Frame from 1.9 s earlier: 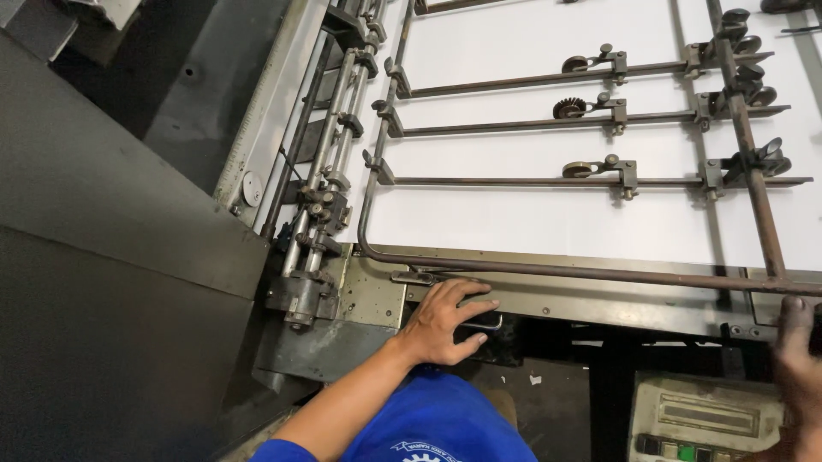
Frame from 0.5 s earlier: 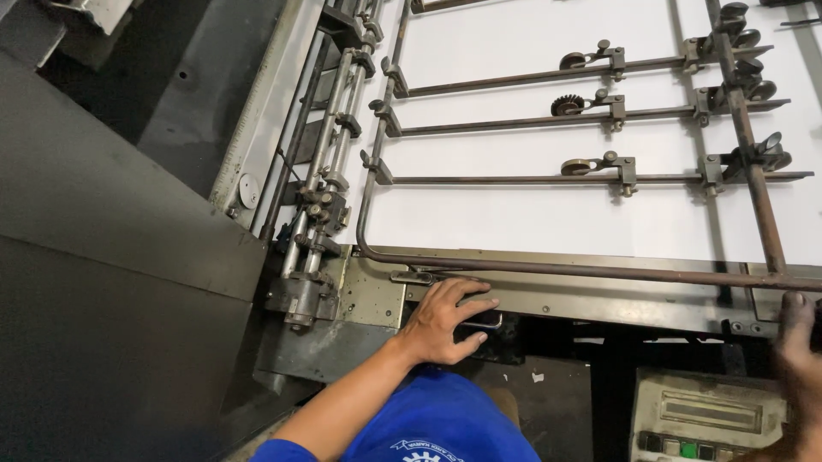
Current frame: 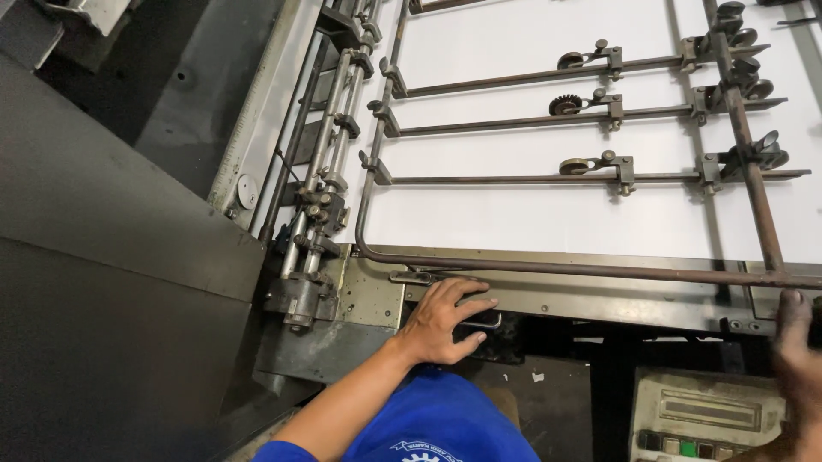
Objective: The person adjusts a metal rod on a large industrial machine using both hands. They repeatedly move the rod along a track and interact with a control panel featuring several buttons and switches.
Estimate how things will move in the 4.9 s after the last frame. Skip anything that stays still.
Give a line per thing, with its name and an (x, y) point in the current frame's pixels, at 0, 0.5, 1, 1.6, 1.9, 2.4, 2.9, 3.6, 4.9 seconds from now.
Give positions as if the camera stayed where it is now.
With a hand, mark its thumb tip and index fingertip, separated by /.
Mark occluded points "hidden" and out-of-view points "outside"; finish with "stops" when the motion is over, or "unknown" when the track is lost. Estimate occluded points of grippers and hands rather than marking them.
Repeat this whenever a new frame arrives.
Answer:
right hand: (791, 308)/(779, 304) (789, 316)/(779, 308) (788, 312)/(788, 320) (790, 322)/(782, 327) (783, 307)/(778, 308) (805, 303)/(819, 324) (803, 310)/outside (804, 313)/outside (805, 321)/(819, 336)

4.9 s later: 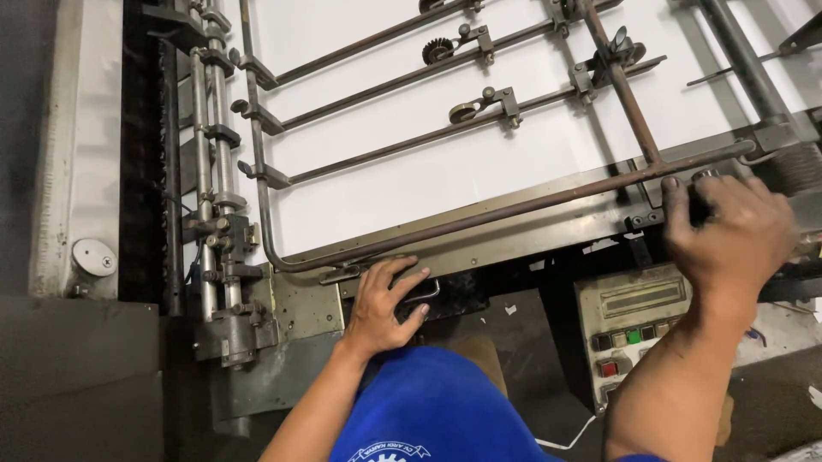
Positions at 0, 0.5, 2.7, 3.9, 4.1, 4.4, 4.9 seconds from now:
right hand: (688, 198)/(701, 207) (691, 198)/(703, 205) (685, 208)/(693, 227) (662, 201)/(673, 215) stops

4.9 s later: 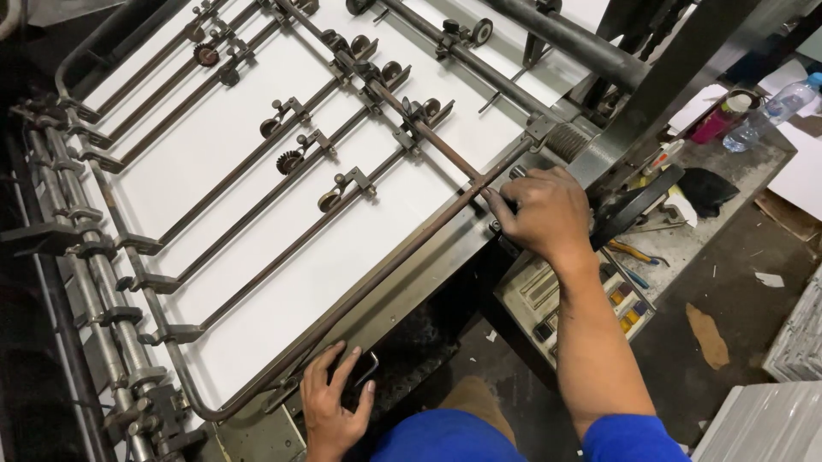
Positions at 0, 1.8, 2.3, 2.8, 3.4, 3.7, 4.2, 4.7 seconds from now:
left hand: (371, 383)/(357, 349) (351, 397)/(336, 362) (348, 395)/(333, 361) (349, 389)/(333, 356) (361, 383)/(348, 350) (358, 387)/(348, 353) (354, 378)/(341, 348) (351, 375)/(338, 346)

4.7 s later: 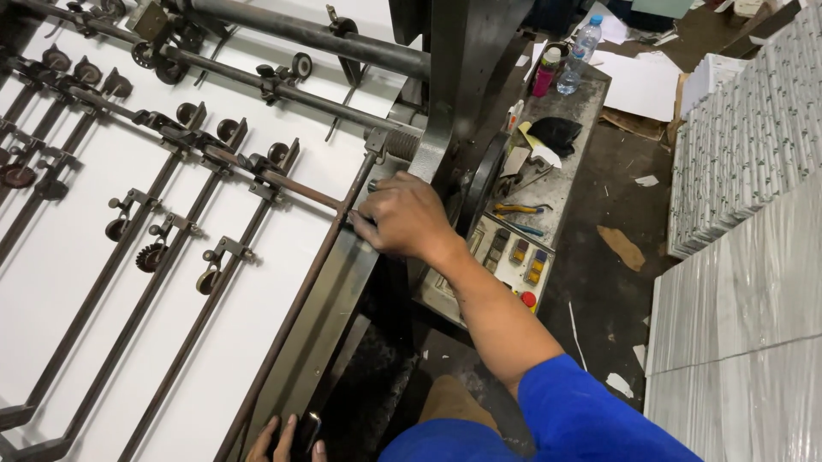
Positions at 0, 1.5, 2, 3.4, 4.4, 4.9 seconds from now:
right hand: (353, 217)/(372, 220) (353, 216)/(371, 219) (356, 221)/(366, 216) (341, 210)/(361, 209) (349, 210)/(362, 206) (339, 214)/(353, 212)

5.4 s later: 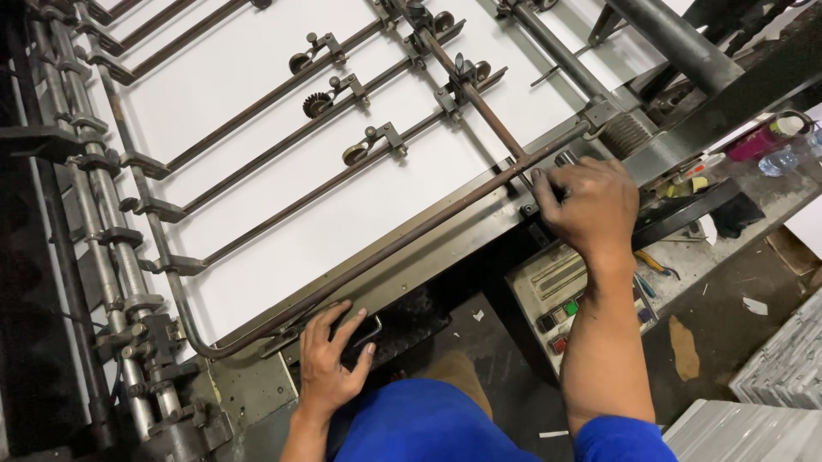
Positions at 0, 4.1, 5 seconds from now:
left hand: (370, 347)/(362, 311) (349, 355)/(339, 318) (349, 355)/(339, 318)

